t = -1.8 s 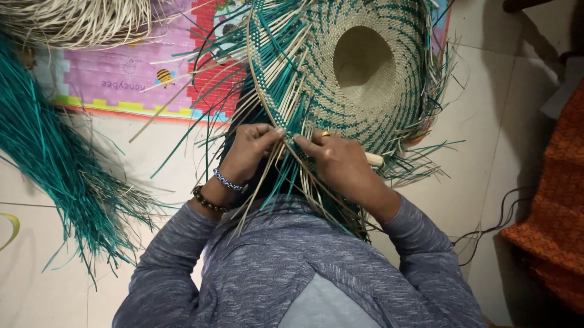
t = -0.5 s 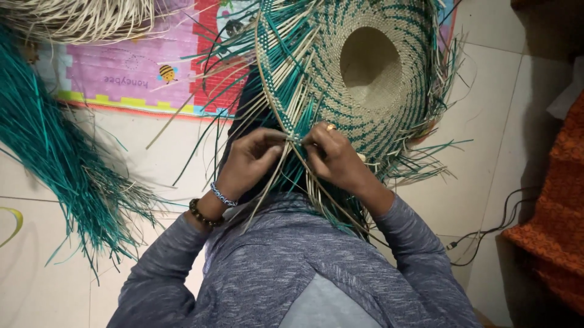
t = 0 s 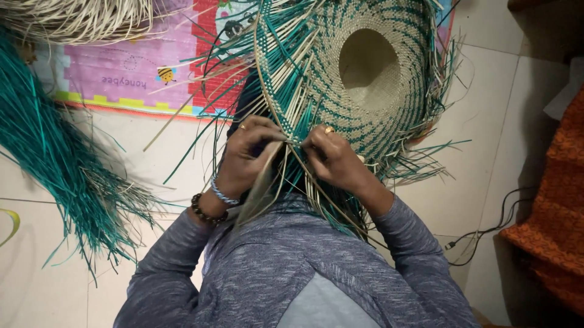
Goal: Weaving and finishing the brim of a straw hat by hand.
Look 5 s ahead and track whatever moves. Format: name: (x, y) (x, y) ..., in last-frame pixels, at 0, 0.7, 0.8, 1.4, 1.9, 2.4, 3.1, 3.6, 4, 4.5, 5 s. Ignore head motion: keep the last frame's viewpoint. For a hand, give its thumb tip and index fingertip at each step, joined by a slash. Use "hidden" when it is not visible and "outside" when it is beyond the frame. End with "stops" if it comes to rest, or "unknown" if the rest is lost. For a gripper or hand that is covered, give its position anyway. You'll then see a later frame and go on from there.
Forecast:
teal and natural woven straw hat: (354, 80) (355, 80) (355, 79) (356, 79) (356, 80) (355, 79) (353, 68) (353, 69) (349, 72) (350, 67) (356, 45)
left hand: (278, 142)/(285, 139) (266, 160)/(269, 162) (277, 150)/(279, 149) (278, 147)/(281, 142) (282, 147)/(284, 142) (287, 141)/(285, 133) (281, 130)/(280, 143) (280, 127)/(279, 143) (281, 120)/(281, 133) (294, 137)/(288, 135) (286, 127)/(283, 119)
right hand: (308, 146)/(305, 146) (308, 148)/(306, 146) (308, 146)/(305, 145) (308, 147)/(306, 145) (307, 149)/(305, 145) (307, 151)/(308, 148) (327, 161)/(304, 140) (355, 169)/(333, 150) (395, 181)/(376, 163) (390, 172)/(374, 159) (381, 236)/(377, 211)

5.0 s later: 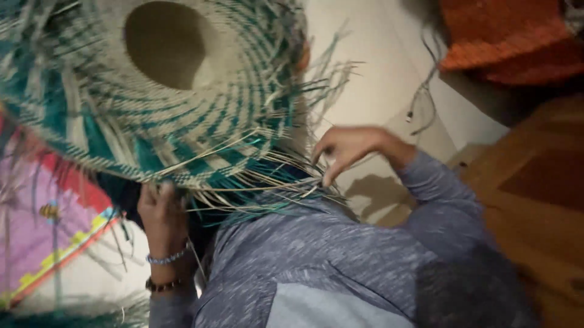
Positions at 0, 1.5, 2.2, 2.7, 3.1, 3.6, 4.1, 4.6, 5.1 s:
teal and natural woven straw hat: (155, 66) (154, 80) (151, 76) (138, 80) (169, 74) (167, 79) (133, 111) (166, 86) (166, 87)
left hand: (174, 181)/(167, 175) (70, 187)/(54, 176) (47, 188)/(40, 179) (27, 190)/(32, 181) (69, 182)/(65, 166) (173, 302)/(169, 276) (206, 212)/(197, 205) (213, 209)/(189, 200) (215, 187)/(223, 180)
right hand: (334, 187)/(318, 167) (293, 133)/(281, 119) (281, 187)/(253, 155) (301, 172)/(322, 162) (354, 161)/(350, 146) (299, 194)/(273, 184) (237, 189)/(201, 186) (239, 166)/(227, 165) (241, 169)/(232, 167)

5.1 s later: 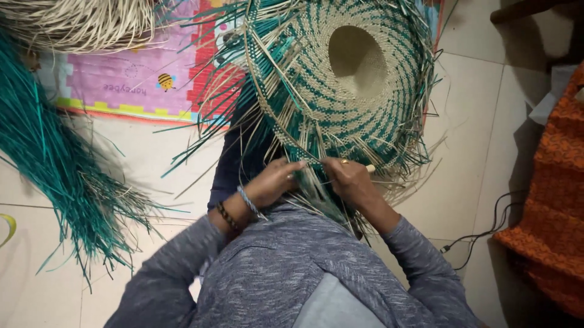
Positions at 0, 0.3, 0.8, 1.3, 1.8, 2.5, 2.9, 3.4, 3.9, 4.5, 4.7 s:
teal and natural woven straw hat: (340, 73) (340, 74) (338, 79) (341, 86) (338, 85) (337, 88) (344, 82) stops
small tool with pale wooden handle: (370, 169) (371, 165) (356, 175) (351, 178) hidden hidden (376, 169) (378, 176) (383, 177) (377, 166) (371, 165)
left hand: (300, 164)/(302, 163) (297, 149)/(294, 157) (284, 140)/(281, 143) (273, 166)/(280, 156) (280, 155)/(279, 144) (288, 137)/(292, 133) (294, 141)/(294, 138) (294, 141)/(296, 135) (295, 141)/(298, 134) (300, 146)/(297, 145) (299, 147)/(297, 145)
right hand: (328, 168)/(325, 162) (326, 165)/(322, 159) (313, 177)/(300, 162) (308, 184)/(293, 169) (340, 193)/(337, 158) (567, 239)/(546, 201) (325, 157)/(310, 139) (326, 158)/(307, 141) (329, 161)/(309, 143) (328, 158)/(309, 147) (325, 156)/(310, 148)

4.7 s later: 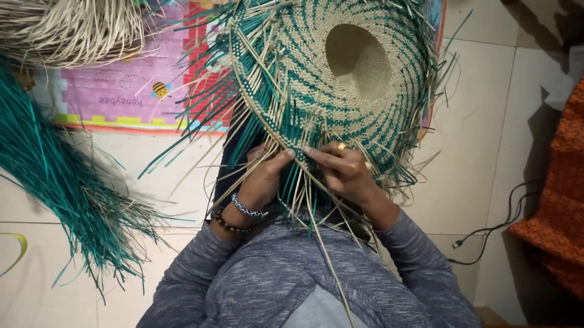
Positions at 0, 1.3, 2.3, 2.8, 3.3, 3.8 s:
left hand: (294, 152)/(292, 149) (300, 163)/(289, 171) (291, 154)/(291, 163) (292, 152)/(294, 156) (287, 163)/(293, 155) (287, 153)/(289, 154)
right hand: (321, 158)/(306, 152) (322, 165)/(307, 155) (323, 163)/(308, 154) (321, 161)/(309, 157) (316, 156)/(311, 155) (309, 164)/(306, 163)

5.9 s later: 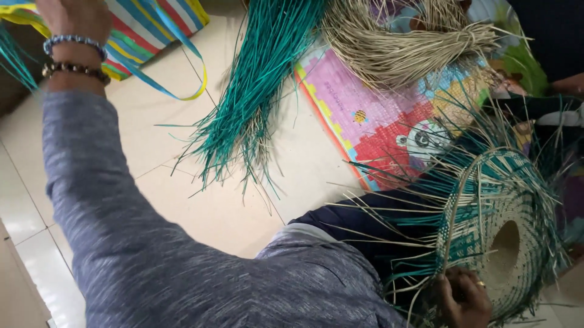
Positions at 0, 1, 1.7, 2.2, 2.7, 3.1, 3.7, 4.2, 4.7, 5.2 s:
teal and natural woven straw hat: (495, 237) (483, 227) (490, 232) (503, 254) (494, 251) (508, 247) (503, 237) (487, 228) (495, 238) (504, 236)
multicolored striped tote bag: hidden (109, 107) (129, 76) (250, 87) (250, 87) (250, 87) (216, 67) (156, 79) (129, 27) outside
dark-handled knife: hidden hidden hidden hidden outside (421, 34) (447, 48) stops
right hand: (439, 281)/(444, 284) (430, 269)/(432, 273) (430, 274)/(433, 275) (425, 275)/(427, 279) (415, 268)/(420, 273) (415, 278)/(420, 283) (417, 274)/(421, 275) (421, 268)/(426, 272) (429, 282)/(433, 286) (430, 267)/(433, 268)

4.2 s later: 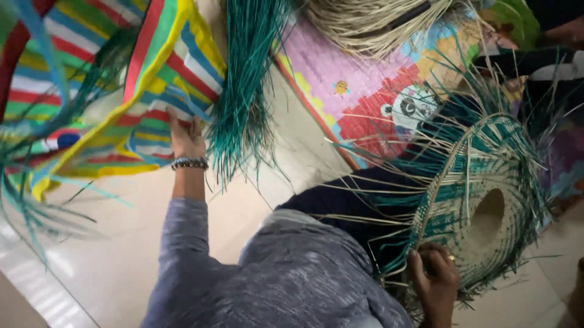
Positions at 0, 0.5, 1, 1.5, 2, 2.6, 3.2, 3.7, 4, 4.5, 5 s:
teal and natural woven straw hat: (476, 208) (487, 216) (495, 213) (502, 212) (508, 226) (500, 219) (497, 216) (503, 217) (513, 215) (511, 216) (495, 221)
multicolored striped tote bag: (109, 96) (76, 45) (79, 9) (161, 50) (327, 132) (327, 132) (327, 132) (327, 132) (327, 132) (327, 132) hidden
left hand: (167, 112)/(177, 112) (143, 66)/(152, 75) (125, 68)/(121, 62) (372, 168)/(375, 165) (426, 210)/(427, 209) (414, 214)/(406, 201) (414, 221)/(410, 201) (430, 232)/(434, 200) (434, 224)/(438, 211) (426, 223)/(432, 220) (431, 220)/(439, 220)
right hand: (414, 256)/(419, 260) (426, 268)/(431, 272) (424, 254)/(427, 254) (424, 228)/(430, 233) (423, 230)/(427, 236) (410, 228)/(417, 229) (423, 234)/(426, 231) (426, 232)/(429, 229) (421, 235)/(429, 239) (420, 232)/(423, 241) (414, 233)/(418, 241)

